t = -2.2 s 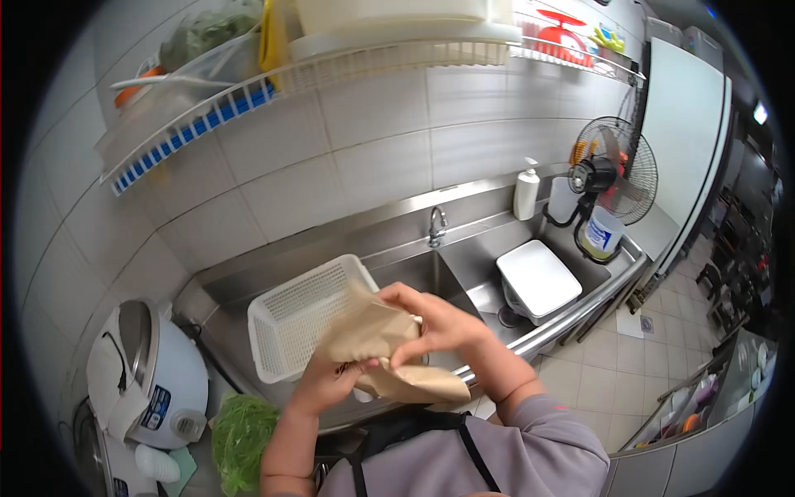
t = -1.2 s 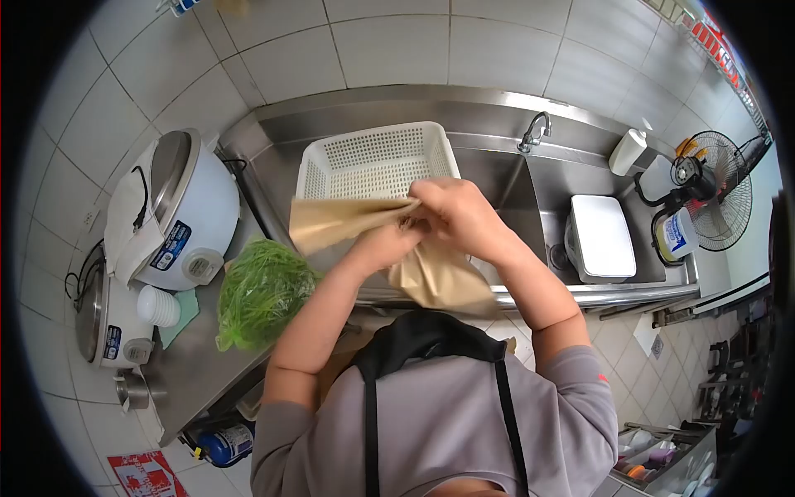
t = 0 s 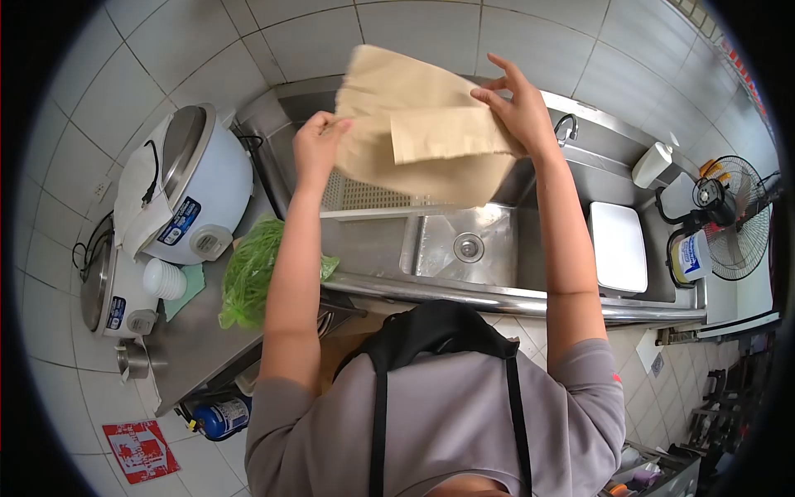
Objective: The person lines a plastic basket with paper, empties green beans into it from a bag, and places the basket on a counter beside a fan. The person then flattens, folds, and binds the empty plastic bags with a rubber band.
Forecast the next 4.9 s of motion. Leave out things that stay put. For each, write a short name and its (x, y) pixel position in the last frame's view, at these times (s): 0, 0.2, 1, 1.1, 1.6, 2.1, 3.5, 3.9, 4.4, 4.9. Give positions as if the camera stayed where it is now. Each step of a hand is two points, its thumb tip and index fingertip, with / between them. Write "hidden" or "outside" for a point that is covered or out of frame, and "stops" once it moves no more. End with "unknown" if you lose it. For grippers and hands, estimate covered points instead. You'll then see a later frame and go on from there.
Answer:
large brown paper sheet: (410, 127) (393, 137) (390, 174) (391, 178) (393, 176) (405, 180) stops
small brown paper strip: (450, 134) (444, 128) (395, 194) (414, 201) (411, 190) hidden hidden hidden hidden hidden
green plastic bag: (258, 276) (258, 276) (258, 276) (258, 276) (258, 276) (258, 276) (258, 276) (261, 276) (272, 267) (305, 189)
bunch of green beans: (257, 276) (257, 276) (257, 276) (257, 276) (257, 276) (257, 276) (257, 276) (266, 273) (278, 268) (306, 200)
left hand: (351, 124)/(345, 129) (335, 143)/(330, 148) (365, 184)/(360, 158) (365, 216)/(365, 184) (376, 211)/(376, 177) (512, 220)/(521, 203) (522, 222)/(513, 207) (320, 270)/(314, 271) (232, 264)/(235, 268) (263, 119)/(264, 129)
right hand: (483, 88)/(488, 76) (458, 119)/(460, 110) (413, 178)/(410, 170) (436, 186)/(428, 171) (421, 173)/(433, 165) (477, 166)/(491, 175) (674, 185)/(674, 186) (670, 168)/(667, 164) (432, 160)/(423, 168) (284, 139)/(288, 124)

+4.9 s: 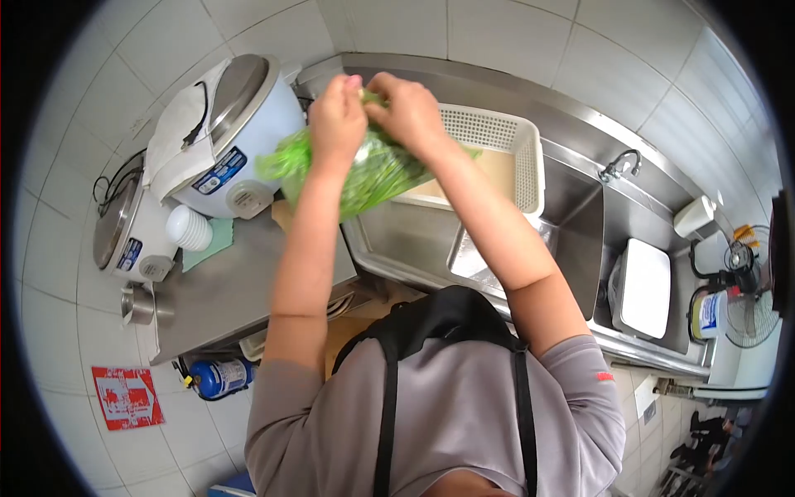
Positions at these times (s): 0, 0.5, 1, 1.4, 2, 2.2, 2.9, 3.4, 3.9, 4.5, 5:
green plastic bag: (366, 164) (470, 105) (455, 152) (448, 164) (450, 157) (452, 154) (469, 102) (463, 127) (470, 125) (473, 121) (462, 99)
bunch of green beans: (371, 176) (473, 104) (454, 158) (449, 169) stops
left hand: (357, 78)/(353, 90) (421, 105)/(410, 103) (404, 168)/(395, 166) (409, 128)/(407, 133) (407, 152)/(404, 147) (406, 129)/(402, 125) (461, 36)/(465, 37) (429, 71)/(427, 69) (460, 66)/(456, 60) (452, 84)/(456, 80) (466, 89)/(456, 69)
right hand: (370, 105)/(376, 91) (527, 70)/(528, 67) (505, 136)/(503, 132) (471, 115)/(479, 118) (500, 168)/(489, 161) (494, 127)/(489, 120) (489, 79)/(490, 70) (505, 98)/(503, 91) (523, 89)/(521, 83) (510, 118)/(519, 107) (487, 103)/(495, 85)

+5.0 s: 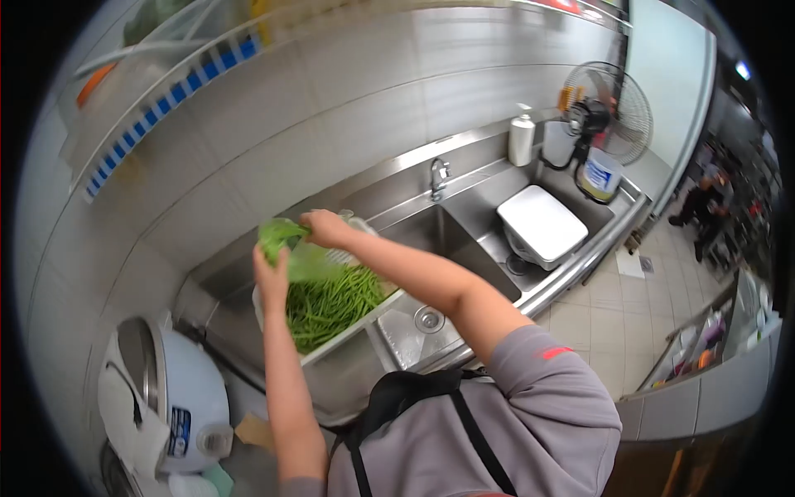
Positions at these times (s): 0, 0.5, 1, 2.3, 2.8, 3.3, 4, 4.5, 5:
green plastic bag: (292, 248) (283, 245) (334, 273) (319, 271) (311, 273) (272, 269) (390, 222) (520, 184) (552, 104)
left hand: (283, 249)/(267, 238) (252, 261)/(247, 255) (306, 246)/(301, 243) (286, 249)/(290, 248) (292, 256)/(294, 256) (232, 270)/(237, 266) (385, 254)/(369, 237) (494, 203)/(489, 197) (488, 205)/(476, 206)
right hand: (306, 242)/(301, 223) (321, 211)/(318, 204) (307, 239)/(307, 235) (309, 222)/(306, 218) (323, 235)/(323, 233) (327, 263)/(316, 244) (390, 227)/(387, 213) (538, 181)/(533, 157) (551, 111)/(550, 105)

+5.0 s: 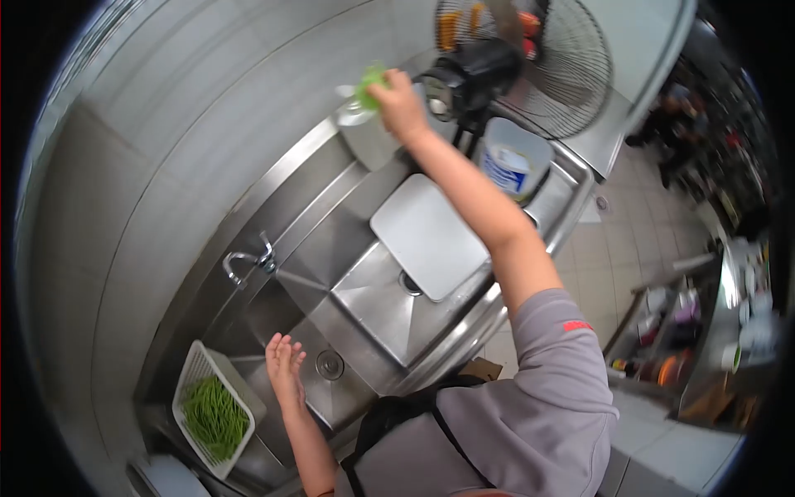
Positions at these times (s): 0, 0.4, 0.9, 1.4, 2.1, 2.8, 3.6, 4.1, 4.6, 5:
large brown paper sheet: (237, 426) (237, 426) (237, 426) hidden hidden (433, 389) (628, 151) hidden hidden hidden
white plastic basket: (215, 409) (215, 409) (215, 409) (217, 412) (229, 426) (517, 347) (657, 196) (610, 127) (589, 103) (589, 104)
green plastic bag: (371, 89) (407, 108) (435, 124) stops
bunch of green beans: (215, 417) (215, 417) (215, 417) (218, 418) (232, 433) (516, 361) (657, 197) (611, 127) (597, 104) (596, 103)
left hand: (284, 346)/(278, 335) (276, 417)/(277, 412) (229, 458)/(238, 457) (210, 465)/(212, 460) (207, 481)/(203, 475) (387, 431)/(373, 414) (414, 119)/(410, 114) (444, 107)/(433, 105) (444, 109)/(436, 110) (439, 114)/(428, 102)
right hand: (377, 98)/(371, 90) (396, 100)/(414, 93) (369, 146)/(366, 129) (237, 407)/(236, 386) (268, 412)/(270, 398) (604, 373)/(605, 350) (680, 261)/(682, 252) (654, 163)/(651, 159) (638, 124)/(632, 131) (639, 122)/(643, 133)

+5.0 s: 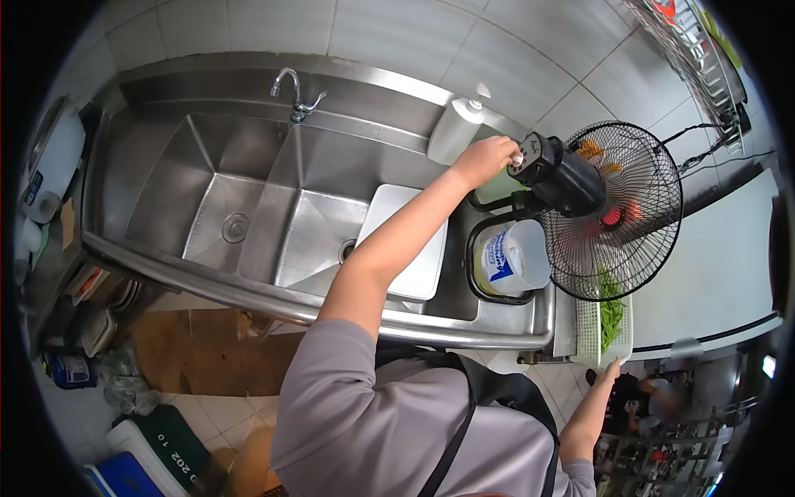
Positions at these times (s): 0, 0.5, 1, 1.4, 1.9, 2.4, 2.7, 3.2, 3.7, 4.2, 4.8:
large brown paper sheet: hidden hidden hidden hidden hidden hidden (564, 329) (552, 329) (563, 336) (593, 255) (613, 263)
white plastic basket: (602, 306) (603, 308) (605, 306) (612, 302) (611, 301) (611, 301) (611, 301) (601, 299) (588, 295) (588, 295) (623, 306)
bunch of green beans: (609, 311) (608, 311) (607, 310) (610, 302) (611, 304) (611, 304) (606, 303) (596, 301) (583, 297) (587, 298) (621, 308)
clear and teal plastic bags: hidden hidden hidden hidden hidden hidden (606, 226) (606, 226) (606, 226) (620, 226) (674, 279)
left hand: (513, 164)/(517, 149) (528, 184)/(509, 126) (530, 188)/(515, 142) (530, 182)/(518, 142) (427, 203)/(421, 183) (590, 346)/(603, 339) (603, 355)/(605, 353) (603, 360)/(604, 357) (591, 339)/(583, 324) (595, 338)/(589, 331) (630, 332)/(644, 313)
right hand: (619, 355)/(613, 367) (612, 360)/(608, 362) (605, 359)/(603, 359) (606, 344)/(600, 345) (502, 425)/(501, 423) (635, 369)/(638, 368) (633, 344)/(635, 344) (627, 340)/(630, 333) (626, 253)/(628, 242) (628, 237)/(631, 230) (679, 299)/(684, 289)

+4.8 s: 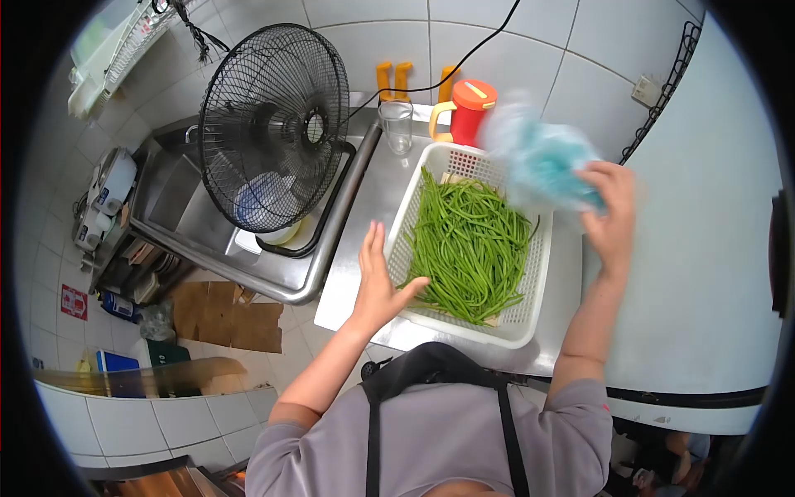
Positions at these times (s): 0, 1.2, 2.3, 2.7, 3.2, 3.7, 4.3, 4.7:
large brown paper sheet: (457, 181) (460, 182) (561, 165) (561, 159) (561, 159) (561, 159) hidden hidden
white plastic basket: (471, 245) (478, 241) (578, 200) stops
bunch of green beans: (470, 250) (476, 247) (580, 212) (590, 215) stops
clear and teal plastic bags: (543, 162) (369, 325) (500, 261) (453, 261) (396, 261) (415, 260) (457, 224) (503, 237)
left hand: (423, 278)/(383, 225) (372, 278)/(369, 290) (528, 206)/(512, 212) (437, 184)/(441, 201) (363, 237)/(357, 209) (393, 224)/(390, 211) (398, 229)/(397, 227) (412, 291)/(408, 296)
right hand: (588, 207)/(584, 176) (485, 137)/(499, 119) (617, 214)/(617, 216) (561, 224)/(575, 207) (582, 178)/(597, 175) (578, 199)/(585, 201) (517, 162)/(518, 155) (588, 216)/(586, 207)

